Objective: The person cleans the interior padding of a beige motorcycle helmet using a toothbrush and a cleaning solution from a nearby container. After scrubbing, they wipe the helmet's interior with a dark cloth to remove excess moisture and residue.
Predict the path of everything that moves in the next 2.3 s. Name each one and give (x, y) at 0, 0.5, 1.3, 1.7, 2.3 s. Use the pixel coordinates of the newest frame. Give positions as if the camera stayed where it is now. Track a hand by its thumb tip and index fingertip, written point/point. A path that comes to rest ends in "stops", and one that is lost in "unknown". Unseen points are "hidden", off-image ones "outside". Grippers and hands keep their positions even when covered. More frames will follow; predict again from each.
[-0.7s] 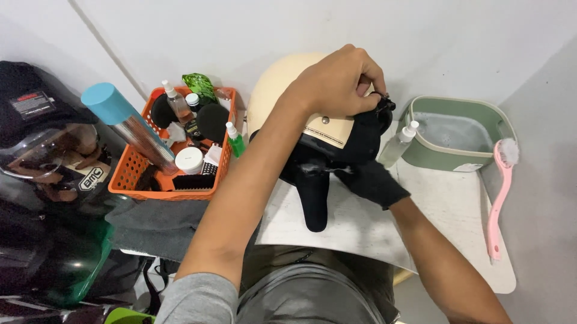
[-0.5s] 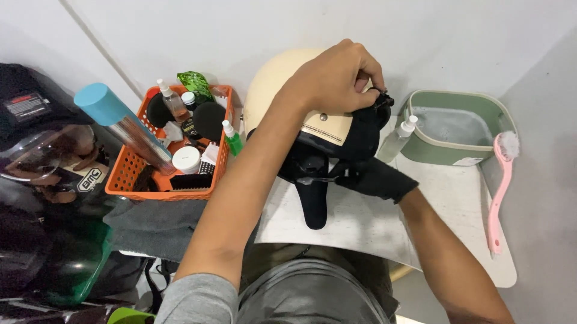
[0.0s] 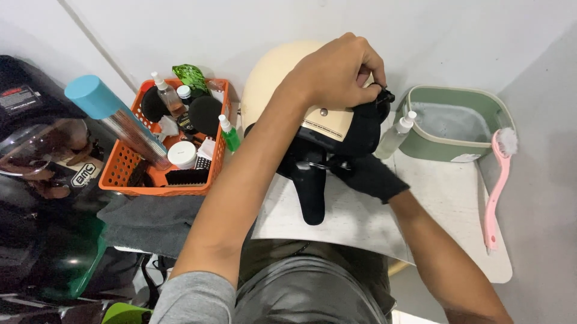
dark toothbrush: (326, 166) (316, 165) (320, 168) (316, 168) (314, 168)
left hand: (371, 87)/(378, 94) (372, 87)/(378, 95) (367, 86)/(374, 88) (339, 75)/(365, 78) (344, 67)/(354, 66)
right hand: (332, 166)/(328, 160) (326, 167)/(321, 160) (323, 168)/(314, 161) stops

